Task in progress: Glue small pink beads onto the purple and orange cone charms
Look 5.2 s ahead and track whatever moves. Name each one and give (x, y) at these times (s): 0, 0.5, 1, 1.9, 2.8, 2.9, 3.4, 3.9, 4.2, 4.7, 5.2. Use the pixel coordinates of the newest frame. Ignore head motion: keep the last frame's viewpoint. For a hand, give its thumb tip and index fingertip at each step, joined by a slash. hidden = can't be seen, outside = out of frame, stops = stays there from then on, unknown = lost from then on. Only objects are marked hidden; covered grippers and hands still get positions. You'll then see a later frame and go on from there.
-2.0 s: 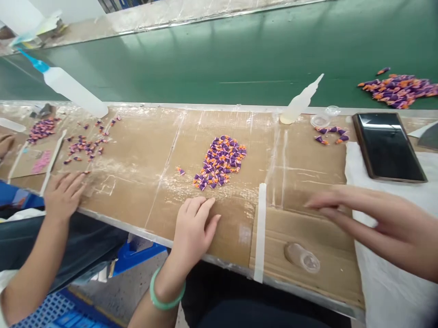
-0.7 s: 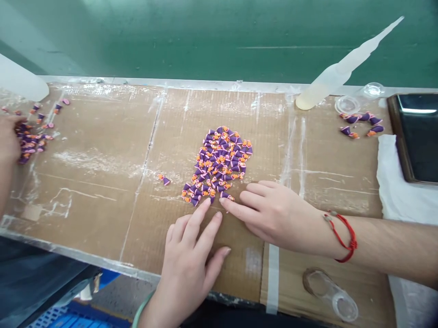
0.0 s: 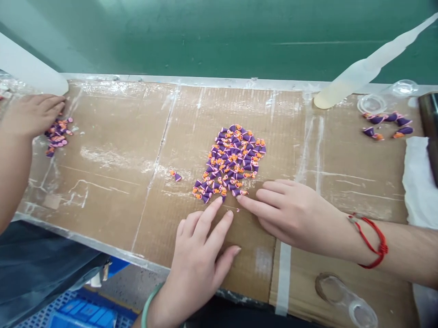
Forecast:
pile of purple and orange cone charms: (232, 162) (233, 161) (233, 161) (232, 161) (220, 163) stops
right hand: (254, 208)/(242, 203) (243, 198)/(232, 189) (244, 198)/(236, 190) (242, 194)/(235, 186) (302, 172)/(289, 164) (296, 179)/(280, 172) (263, 193)/(247, 178) (248, 195)/(237, 172) (245, 202)/(232, 182) (249, 194)/(241, 169) (255, 192)/(247, 165)

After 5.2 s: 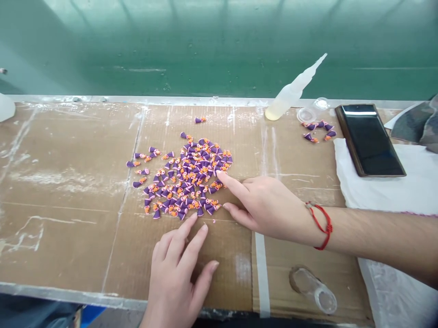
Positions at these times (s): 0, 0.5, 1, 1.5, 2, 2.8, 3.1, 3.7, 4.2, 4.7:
right hand: (228, 202)/(219, 176) (229, 201)/(221, 174) (229, 200)/(222, 175) (215, 200)/(205, 173) (220, 203)/(212, 184) (232, 204)/(220, 186) (227, 202)/(223, 190) (206, 195)/(200, 178) (215, 195)/(212, 177) (205, 193)/(203, 166)

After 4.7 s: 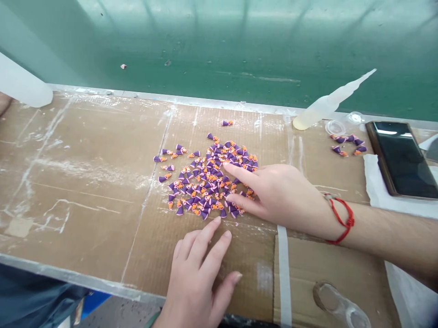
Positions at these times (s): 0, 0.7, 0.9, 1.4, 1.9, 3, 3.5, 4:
right hand: (229, 194)/(227, 168) (243, 196)/(240, 169) (243, 200)/(240, 170) (241, 189)/(241, 161) (233, 185)/(233, 165) (233, 179)/(229, 162) (241, 181)/(234, 164) (233, 179)/(228, 162)

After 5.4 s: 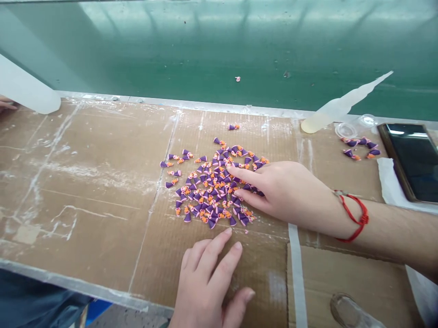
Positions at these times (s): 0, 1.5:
left hand: (241, 283)/(237, 247) (245, 292)/(240, 250)
right hand: (239, 187)/(233, 175) (242, 198)/(233, 180)

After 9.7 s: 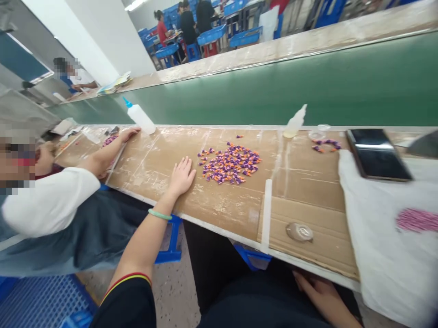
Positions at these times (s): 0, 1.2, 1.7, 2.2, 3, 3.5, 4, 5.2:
left hand: (193, 170)/(192, 160) (200, 194)/(199, 188) (212, 197)/(213, 195) (207, 194)/(209, 199) (247, 230)/(238, 228) (264, 241)/(256, 238) (271, 231)/(263, 227) (261, 226)/(259, 225)
right hand: (290, 270)/(301, 291) (298, 274)/(306, 293) unknown

